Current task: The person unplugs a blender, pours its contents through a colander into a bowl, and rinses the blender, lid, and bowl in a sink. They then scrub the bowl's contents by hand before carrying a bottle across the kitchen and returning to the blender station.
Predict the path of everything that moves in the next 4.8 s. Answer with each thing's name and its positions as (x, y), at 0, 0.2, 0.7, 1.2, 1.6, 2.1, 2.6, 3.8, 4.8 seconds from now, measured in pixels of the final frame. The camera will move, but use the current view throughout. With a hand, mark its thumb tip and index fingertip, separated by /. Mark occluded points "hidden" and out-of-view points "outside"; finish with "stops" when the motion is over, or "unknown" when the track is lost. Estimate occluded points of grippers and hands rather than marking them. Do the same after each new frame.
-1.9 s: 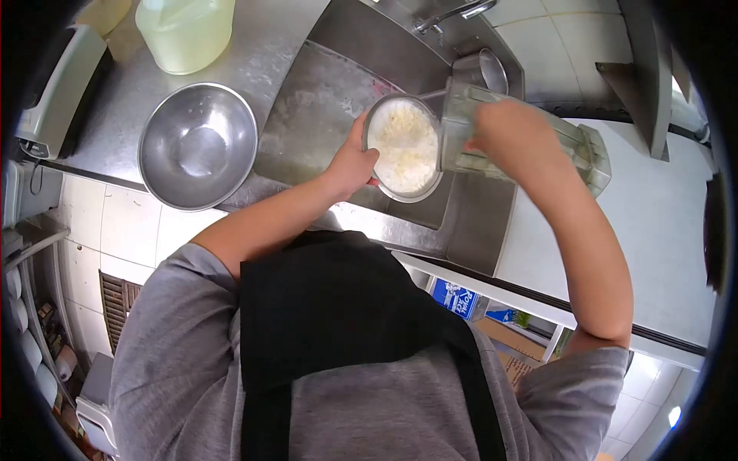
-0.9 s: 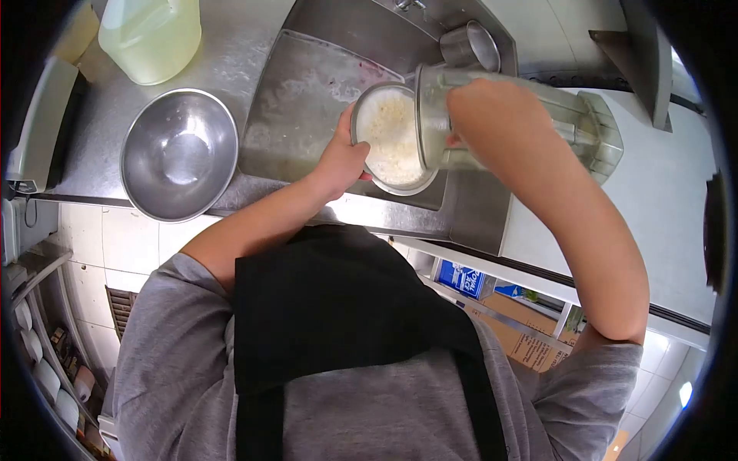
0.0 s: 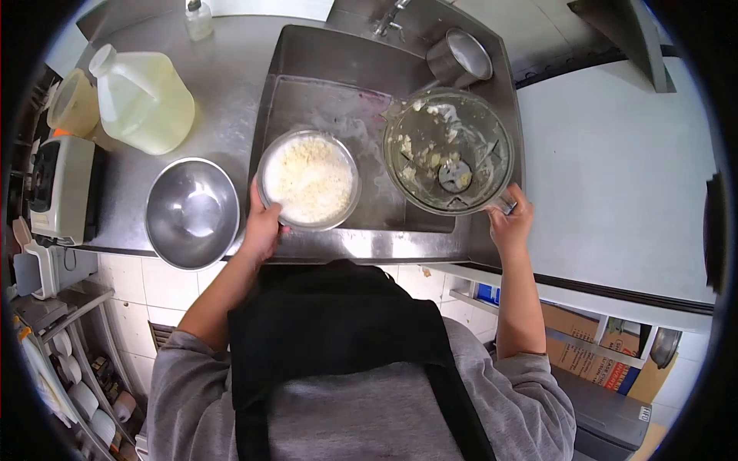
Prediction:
steel colander of chopped pale food: (308, 180) (305, 180) (306, 183) (306, 180) (305, 182) (305, 182) (307, 181) (340, 160) (318, 181)
clear blender jar: (450, 156) (433, 136) (411, 84) (396, 81) (375, 74) (379, 60) (413, 107) (425, 160) (449, 157)
left hand: (281, 204)/(263, 173) (276, 206)/(258, 177) (278, 208)/(260, 179) (279, 207)/(259, 178) (278, 208)/(259, 178) (278, 209)/(257, 177) (279, 207)/(263, 174) (314, 179)/(299, 144) (289, 203)/(275, 170)
right hand: (474, 196)/(493, 197) (462, 149)/(475, 163) (432, 62)/(441, 72) (414, 83)/(423, 91) (403, 75)/(405, 81) (402, 59)/(405, 68) (435, 107)/(440, 117) (429, 178)/(453, 160) (492, 195)/(520, 183)

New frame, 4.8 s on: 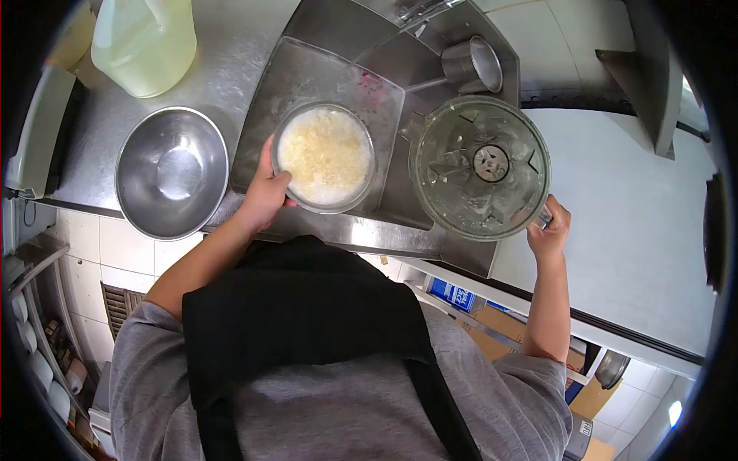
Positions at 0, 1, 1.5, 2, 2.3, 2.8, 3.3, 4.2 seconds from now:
steel colander of chopped pale food: (324, 157) (310, 166) (306, 158) (303, 153) (304, 153) (309, 155) (429, 115) (419, 148)
clear blender jar: (480, 167) outside outside stops
left hand: (289, 175)/(277, 136) (276, 187)/(261, 149) (275, 186)/(253, 153) (276, 183)/(249, 151) (276, 183)/(249, 153) (280, 181)/(260, 143) (382, 94)/(359, 48) (369, 175)/(353, 93)
right hand: (508, 212)/(535, 207) outside (389, 16)/(381, 23) (417, 22)/(419, 28) (375, 76)/(382, 69) (366, 159)/(355, 150) (492, 141)/(485, 117) (386, 149)/(401, 95)

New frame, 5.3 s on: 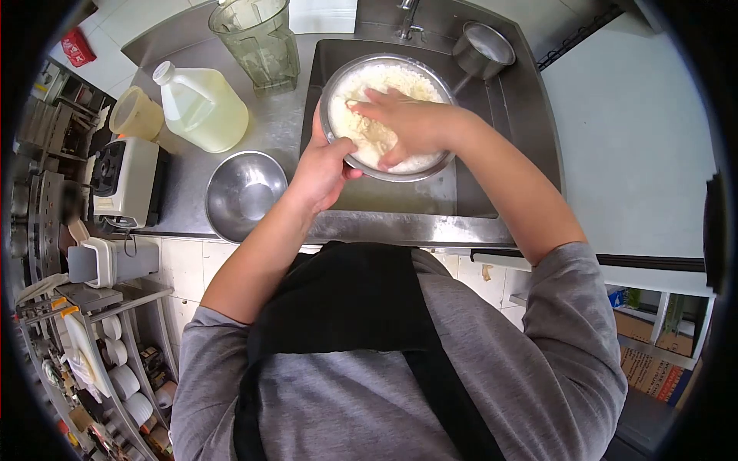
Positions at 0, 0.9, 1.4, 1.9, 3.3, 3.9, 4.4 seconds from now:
steel colander of chopped pale food: (389, 118) (393, 126) (392, 130) (389, 117) (384, 125) (379, 122) (381, 135)
left hand: (355, 146)/(333, 99) (357, 150)/(339, 106) (359, 156)/(340, 109) (352, 149)/(338, 106) (352, 152)/(338, 114) (349, 148)/(331, 105) (349, 164)/(332, 121)
right hand: (386, 157)/(353, 106) (398, 143)/(360, 116) (376, 151)/(364, 149) (398, 134)/(361, 106) (396, 138)/(353, 106) (380, 157)/(336, 110) (364, 141)/(353, 139)

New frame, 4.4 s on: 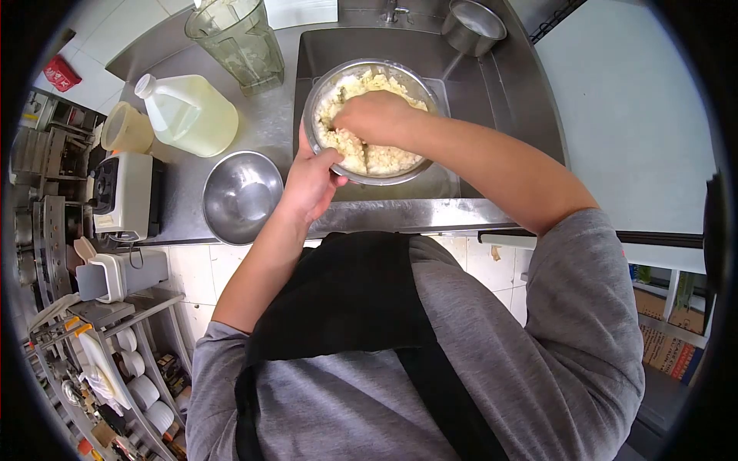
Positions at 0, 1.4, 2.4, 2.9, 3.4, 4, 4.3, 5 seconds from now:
steel colander of chopped pale food: (371, 122) (359, 113) (365, 114) (366, 116) (358, 110) (364, 117) (356, 108) (358, 117)
left hand: (341, 155)/(319, 112) (326, 150)/(303, 109) (335, 148)/(311, 102) (330, 152)/(305, 106) (322, 146)/(298, 101) (330, 152)/(307, 104) (322, 144)/(297, 99) (323, 153)/(299, 106)
right hand: (356, 130)/(345, 129) (409, 143)/(338, 91) (351, 157)/(316, 124) (346, 136)/(341, 133) (385, 132)/(333, 96) (355, 111)/(337, 103) (370, 122)/(329, 83) (371, 111)/(355, 103)

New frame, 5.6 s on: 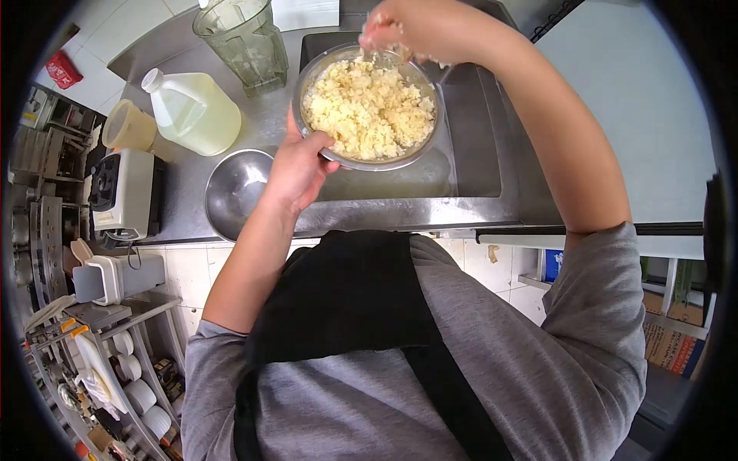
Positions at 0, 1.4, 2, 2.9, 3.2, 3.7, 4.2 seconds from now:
steel colander of chopped pale food: (368, 108) (365, 103) (356, 97) (326, 113) (249, 152) (225, 166) (261, 95)
left hand: (330, 139)/(306, 96) (333, 132)/(308, 91) (325, 129)/(300, 89) (303, 142)/(276, 107) (236, 197)/(219, 165) (215, 229)/(195, 213) (209, 208)/(190, 189)
right hand: (366, 45)/(365, 38) (339, 32)/(337, 29) outside (301, 66)/(299, 43) outside/(324, 12) (393, 65)/(399, 53) (375, 38)/(380, 33)

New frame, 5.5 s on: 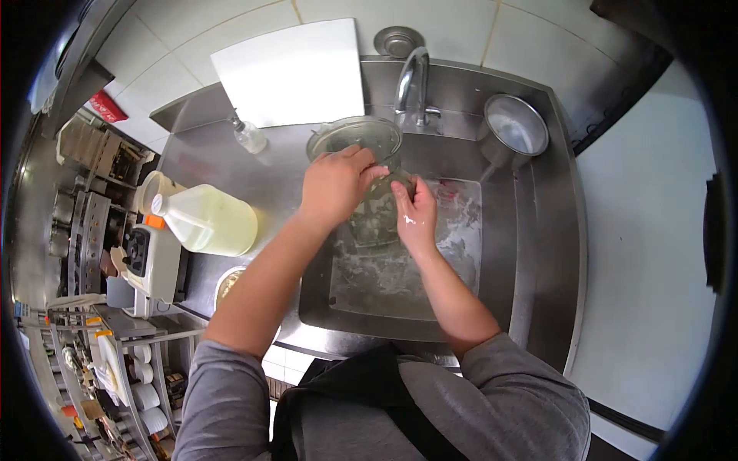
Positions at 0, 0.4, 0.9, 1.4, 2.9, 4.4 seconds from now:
clear blender jar: (364, 179) (420, 167) (396, 168) (382, 167) (429, 197) (399, 177)
left hand: (379, 165)/(362, 163) (419, 119)/(414, 126) (410, 151)/(399, 154) (406, 133)/(398, 143) (408, 131)/(410, 127) (410, 187)/(398, 183)
right hand: (393, 181)/(395, 183) (425, 160)/(436, 172) (402, 162)/(414, 168) (398, 167)/(411, 173) (393, 171)/(399, 167) (419, 108)/(421, 112)

